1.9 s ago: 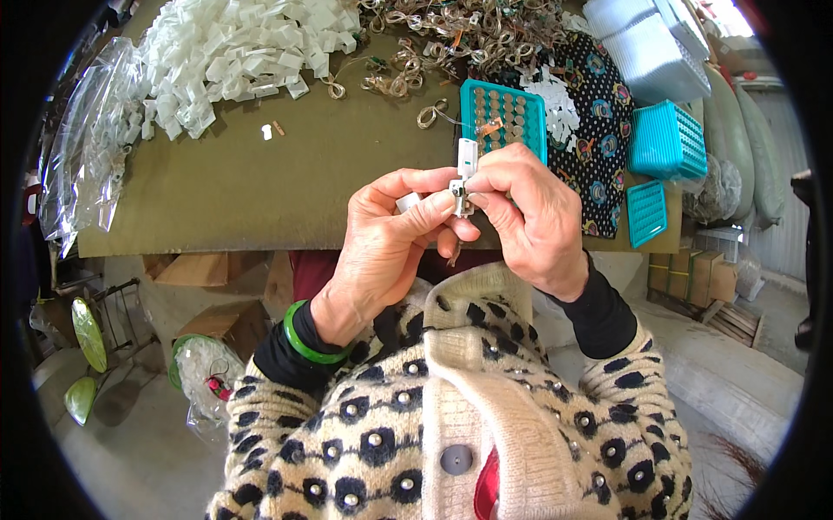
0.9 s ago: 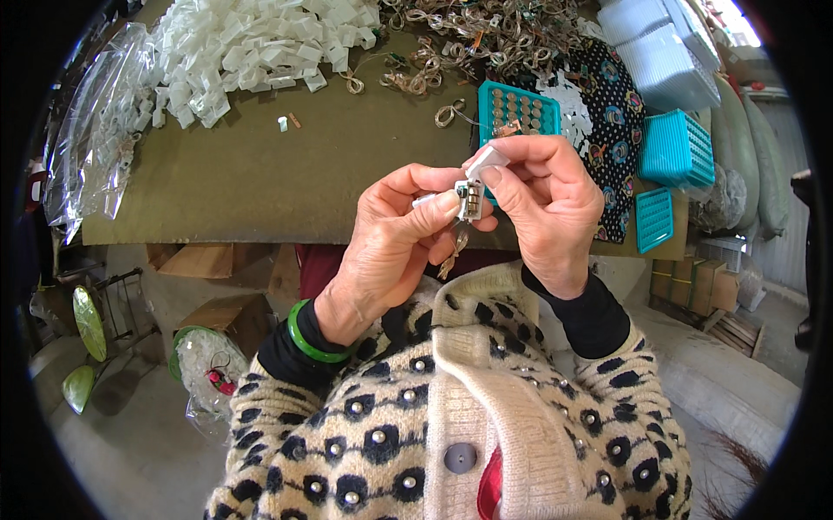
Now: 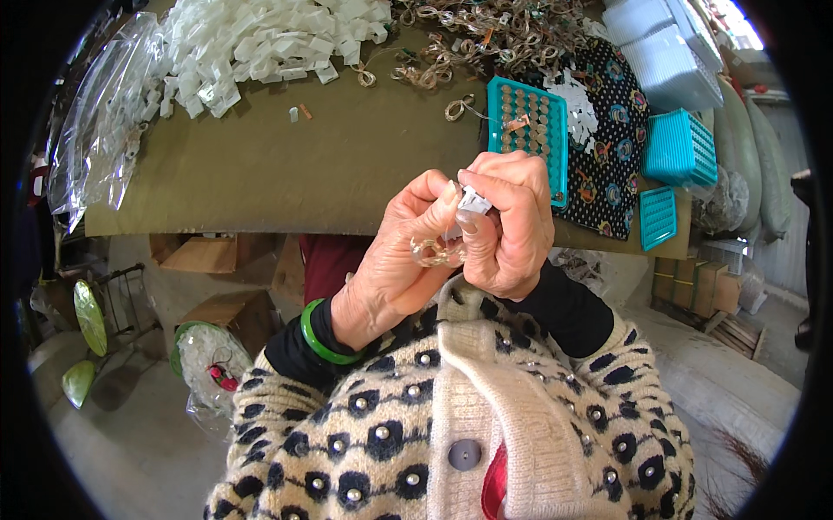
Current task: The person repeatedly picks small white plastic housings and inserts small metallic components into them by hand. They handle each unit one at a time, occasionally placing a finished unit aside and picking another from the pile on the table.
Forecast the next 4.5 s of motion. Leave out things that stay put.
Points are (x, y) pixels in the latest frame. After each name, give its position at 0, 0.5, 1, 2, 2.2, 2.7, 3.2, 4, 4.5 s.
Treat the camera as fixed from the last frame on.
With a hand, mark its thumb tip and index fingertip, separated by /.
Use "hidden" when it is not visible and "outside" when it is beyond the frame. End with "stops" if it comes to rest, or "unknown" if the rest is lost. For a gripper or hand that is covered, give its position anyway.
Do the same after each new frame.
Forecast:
white plastic housing with LED wire: (474, 203) (433, 205) (404, 196) (221, 230) (218, 237) (301, 211) (371, 190) (416, 191) (428, 190)
white hinged plastic housing: hidden hidden hidden (226, 251) (223, 258) (269, 231) (330, 201) (371, 195) (384, 191)
small white plastic tab: hidden hidden hidden hidden hidden (317, 194) (394, 169) (425, 185) (442, 185)
left hand: (445, 185)/(449, 197) (404, 184)/(416, 202) (387, 181)/(391, 200) (206, 241)/(204, 226) (204, 250)/(199, 235) (280, 220)/(284, 199) (344, 189)/(357, 171) (394, 177)/(406, 171) (406, 176)/(420, 174)
right hand: (453, 207)/(465, 172) (415, 212)/(420, 178) (386, 198)/(388, 168) (297, 231)/(284, 210) (286, 226)/(284, 218) (327, 198)/(325, 192) (406, 171)/(398, 164) (442, 186)/(432, 176) (459, 183)/(454, 177)

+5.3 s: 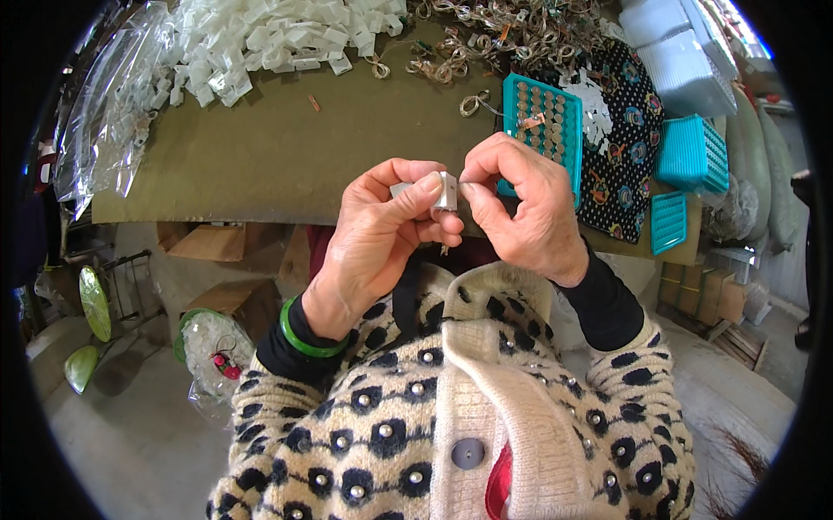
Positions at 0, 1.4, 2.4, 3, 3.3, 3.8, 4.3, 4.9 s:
white plastic housing with LED wire: (445, 191) (406, 173) (399, 186) (423, 229) (404, 247) hidden hidden hidden
small circuit board with coiled LED wire: (501, 114) (530, 86) (455, 166) (457, 182) (451, 193) (418, 200) (422, 207) (426, 119)
white hinged plastic housing: (400, 190) hidden hidden hidden hidden hidden hidden (254, 114)
left hand: (428, 176)/(438, 174) (420, 154)/(438, 140) (442, 177)/(446, 163) (431, 181)/(440, 189) (424, 187)/(429, 204) (369, 169)/(371, 165) (233, 98)/(222, 101) (294, 98)/(294, 88)
right hand: (471, 187)/(473, 181) (512, 96)/(509, 90) (469, 175)/(473, 154) (469, 193)/(468, 177) (474, 200)/(466, 193) (434, 207)/(435, 195) (430, 217)/(433, 204) (431, 134)/(432, 118)

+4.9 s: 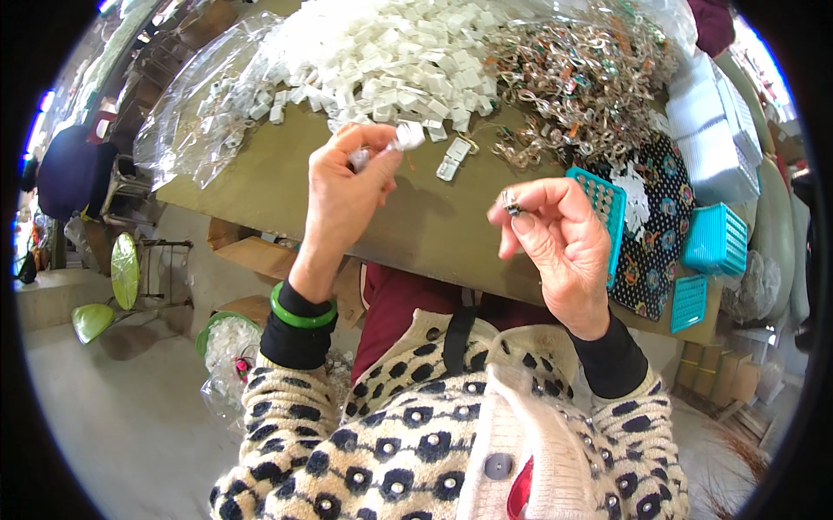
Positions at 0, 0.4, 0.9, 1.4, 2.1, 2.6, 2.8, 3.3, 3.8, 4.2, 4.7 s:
small circuit board with coiled LED wire: (512, 204) (509, 223) (511, 225) (517, 226) (503, 233) (507, 233) (511, 236) (504, 239) (514, 256) (521, 259) (543, 247)
white hinged plastic housing: (407, 135) (479, 193) (483, 201) (487, 209) (496, 214) (495, 216) (494, 218) (492, 223) (517, 238) (526, 250) (548, 235)
white hinged plastic housing: (359, 159) (433, 208) (453, 235) (448, 233) (449, 236) (453, 237) (452, 242) (459, 243) (487, 264) (494, 254) (514, 245)
left hand: (397, 154)/(398, 145) (470, 202)/(476, 176) (478, 225)/(482, 201) (484, 241)/(481, 205) (495, 247)/(491, 219) (497, 236)/(487, 224) (495, 240)/(488, 226) (500, 240)/(484, 198) (507, 252)/(510, 235) (520, 264)/(523, 244) (539, 253)/(543, 230)
right hand: (515, 218)/(517, 205) (513, 233)/(518, 222) (521, 235)/(521, 221) (524, 235)/(527, 228) (516, 243)/(516, 240) (516, 246)/(523, 240) (523, 240)/(532, 240) (509, 244)/(506, 255) (621, 198)/(621, 199) (608, 196)/(613, 196) (616, 206)/(618, 202)

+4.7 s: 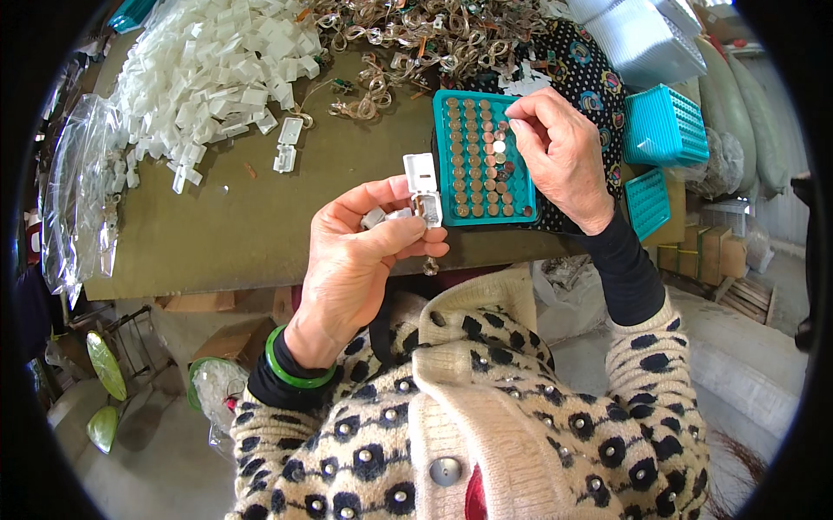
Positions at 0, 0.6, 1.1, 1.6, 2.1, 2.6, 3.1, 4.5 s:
small circuit board with coiled LED wire: (420, 208) (417, 191) (424, 195) (427, 198) (431, 201) (437, 198) (440, 212) (423, 205)
white hinged plastic housing: (423, 190) (420, 170) (427, 179) (433, 178) (431, 185) (439, 182) (444, 201) (425, 192)
white hinged plastic housing: (381, 218) (373, 207) (378, 214) (377, 221) (399, 233) (400, 232) (385, 236) (388, 239)
silver button cell battery: hidden (503, 132) (432, 188) (434, 202) (436, 215) hidden hidden (430, 229)
silver button cell battery: hidden hidden hidden hidden (483, 130) (444, 205) (448, 218) (429, 222)
left hand: (415, 218)/(416, 186) (418, 200)/(413, 167) (426, 209)/(420, 179) (433, 211)/(426, 191) (422, 200)/(421, 187) (423, 206)/(430, 180) (426, 223)/(429, 198) (402, 217)/(414, 193)
right hand: (516, 120)/(517, 114) (508, 132)/(507, 124) (454, 209)/(442, 188) (443, 221)/(432, 194) (493, 143)/(497, 134) (462, 206)/(456, 195) (456, 209)/(462, 198) (441, 215)/(441, 206)

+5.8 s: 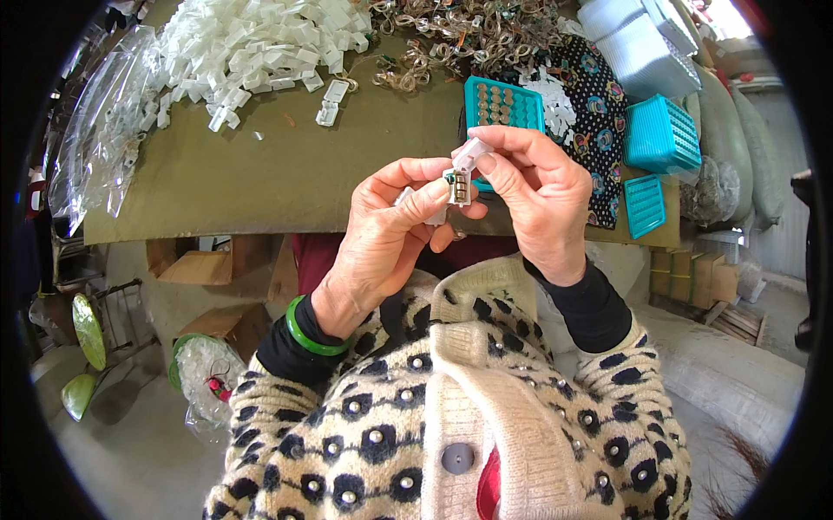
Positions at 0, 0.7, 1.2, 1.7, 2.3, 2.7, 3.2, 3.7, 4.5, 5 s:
white hinged plastic housing: (463, 173) (416, 234) (420, 233) (414, 208) (460, 175) (463, 167) (473, 174) (460, 172) (448, 165) (445, 167)
white hinged plastic housing: (419, 207) (403, 262) (404, 265) (406, 239) (438, 208) (436, 200) (440, 200) (425, 205) (414, 200) (411, 203)
small white plastic tab: hidden hidden hidden hidden hidden (569, 143) (534, 153) (486, 149) (466, 158) (460, 162)
left hand: (438, 184)/(450, 167) (389, 222)/(402, 225) (391, 215)/(398, 232) (402, 190)/(402, 189) (437, 170)/(443, 157) (439, 159)/(445, 149) (456, 168)/(460, 156) (439, 162)/(451, 151) (424, 153)/(442, 143) (421, 154)/(440, 146)
right hand: (481, 159)/(475, 134) (393, 243)/(398, 208) (392, 242)/(414, 212) (418, 247)/(422, 185) (569, 144)/(573, 135) (573, 145)/(574, 140) (543, 154)/(529, 142) (499, 141)/(495, 138) (470, 159)/(476, 159) (465, 162)/(467, 160)

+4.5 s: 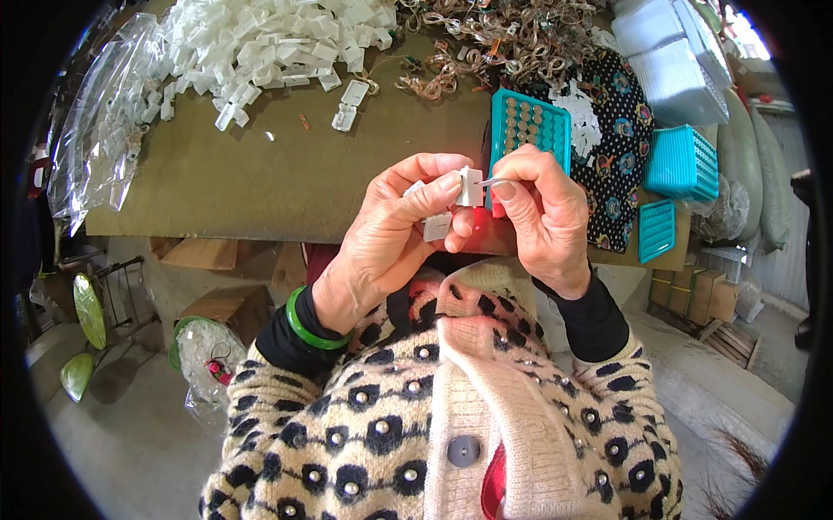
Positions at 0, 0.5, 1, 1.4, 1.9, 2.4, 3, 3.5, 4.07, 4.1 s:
white hinged plastic housing: (470, 187) (466, 188) (457, 190) (460, 200) (458, 197) (458, 194) (458, 203) (470, 208) (484, 203) (484, 204)
white hinged plastic housing: (432, 221) (429, 223) (422, 225) (425, 234) (423, 233) (425, 231) (428, 239) (443, 240) (449, 244) (449, 244)
small white plastic tab: (489, 182) (483, 185) (473, 186) (473, 191) (469, 193) (473, 192) (575, 155) hidden hidden hidden
left hand: (447, 173)/(465, 162) (443, 175)/(463, 164) (438, 178)/(457, 168) (440, 185)/(460, 176) (437, 179)/(455, 175) (435, 176)/(453, 171) (443, 185)/(457, 173) (456, 192)/(470, 176) (463, 198)/(479, 175) (463, 198)/(478, 175)
right hand: (494, 184)/(500, 184) (488, 186)/(491, 185) (480, 187)/(480, 186) (482, 192)/(483, 189) (479, 197)/(481, 194) (478, 196)/(481, 193) (582, 160)/(580, 154) (587, 174)/(587, 169) (585, 190)/(588, 184) (584, 193)/(586, 186)

